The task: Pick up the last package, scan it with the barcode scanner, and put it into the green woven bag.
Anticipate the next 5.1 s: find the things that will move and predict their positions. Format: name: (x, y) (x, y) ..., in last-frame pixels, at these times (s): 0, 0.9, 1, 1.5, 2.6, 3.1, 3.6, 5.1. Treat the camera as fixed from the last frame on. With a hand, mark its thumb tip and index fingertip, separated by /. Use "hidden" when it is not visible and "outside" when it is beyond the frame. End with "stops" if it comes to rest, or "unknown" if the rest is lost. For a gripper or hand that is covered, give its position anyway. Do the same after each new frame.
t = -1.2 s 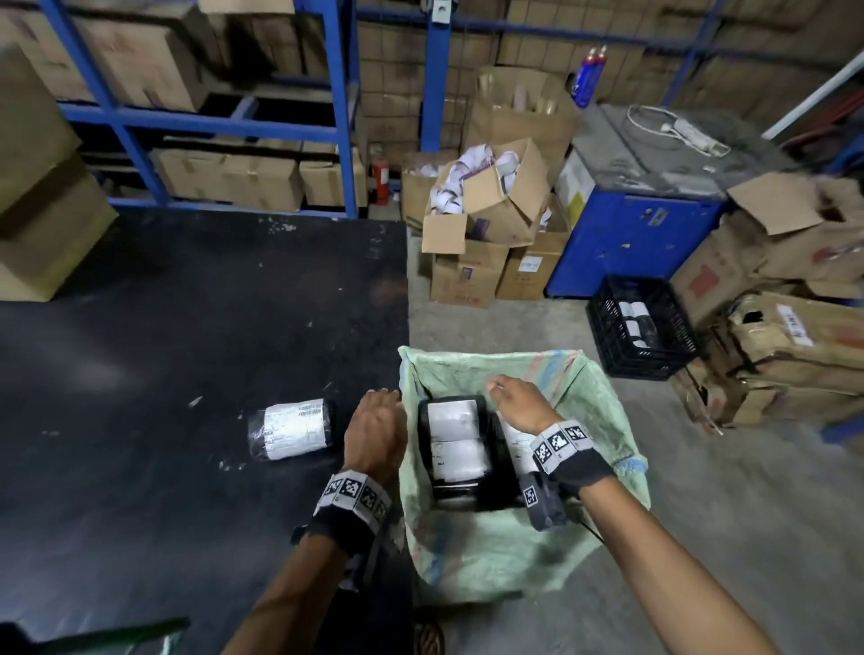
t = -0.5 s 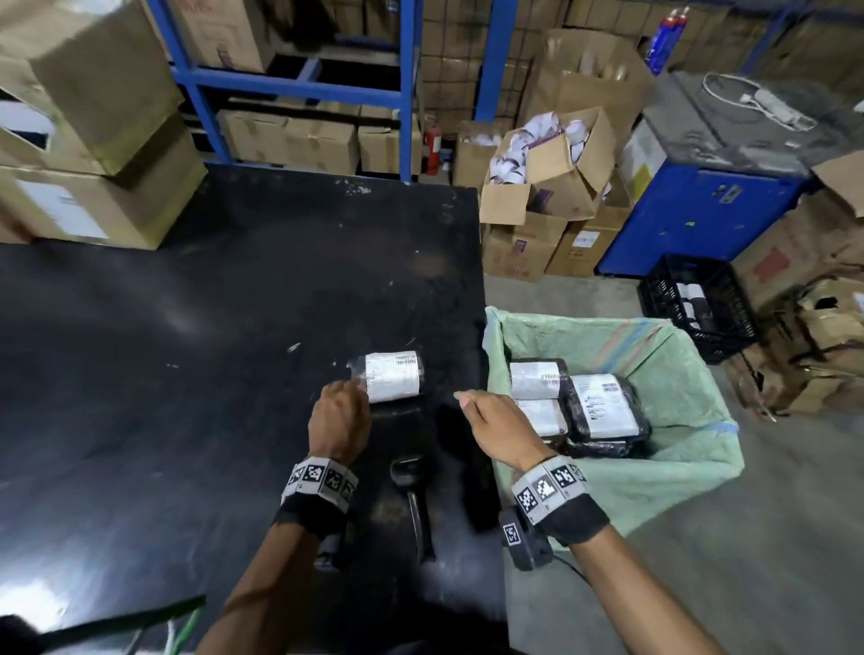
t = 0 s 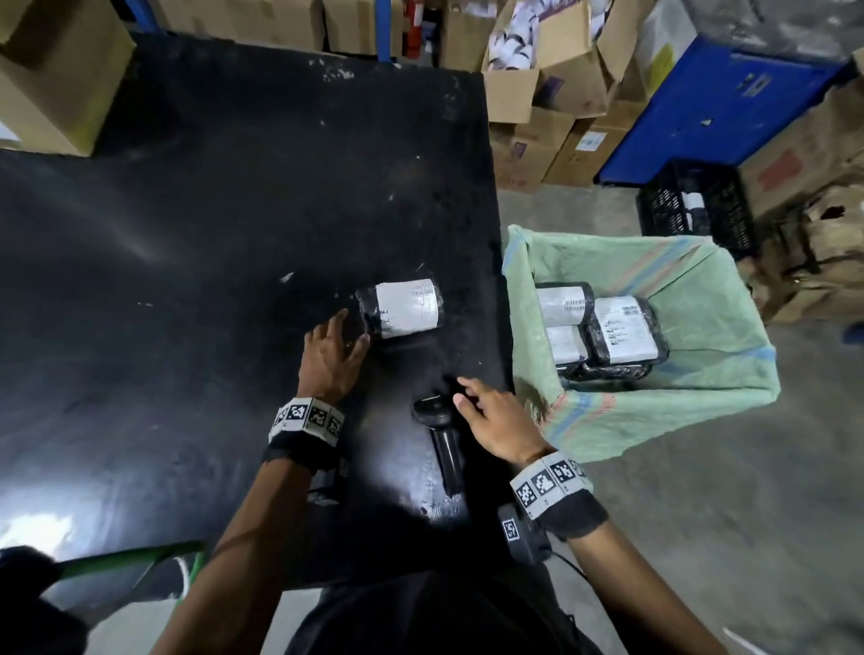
black-wrapped package with white label: (401, 308) (401, 308) (402, 309) (398, 318) (393, 341) (390, 343) (389, 343) (401, 370)
black handheld barcode scanner: (441, 435) (437, 426) (437, 426) (438, 423) (466, 383) (458, 385) (456, 381) (442, 412)
left hand: (364, 340)/(343, 317) (401, 331)/(373, 292) (401, 336)/(375, 295) (403, 342)/(371, 305) (403, 375)/(367, 328) (402, 378)/(367, 330) (403, 377)/(366, 328) (410, 402)/(374, 348)
right hand: (454, 395)/(456, 377) (445, 420)/(448, 394) (445, 420)/(448, 395) (440, 412)/(447, 389) (487, 363)/(480, 331) (476, 363)/(472, 331) (475, 360)/(471, 327) (460, 394)/(485, 365)

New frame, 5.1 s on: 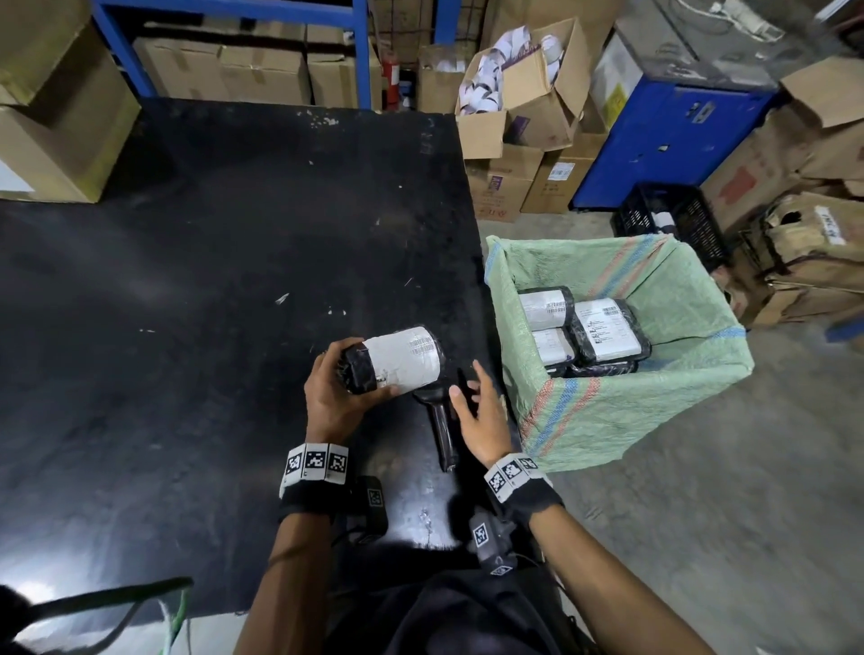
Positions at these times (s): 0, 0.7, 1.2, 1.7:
black-wrapped package with white label: (393, 362) (560, 315) (641, 290) (604, 298)
left hand: (404, 393)/(367, 346) (546, 352)/(519, 293) (551, 316)/(516, 282) (550, 331)/(520, 286)
right hand: (452, 388)/(473, 361) (580, 333)/(579, 281) (653, 300)/(648, 269) (620, 307)/(613, 280)

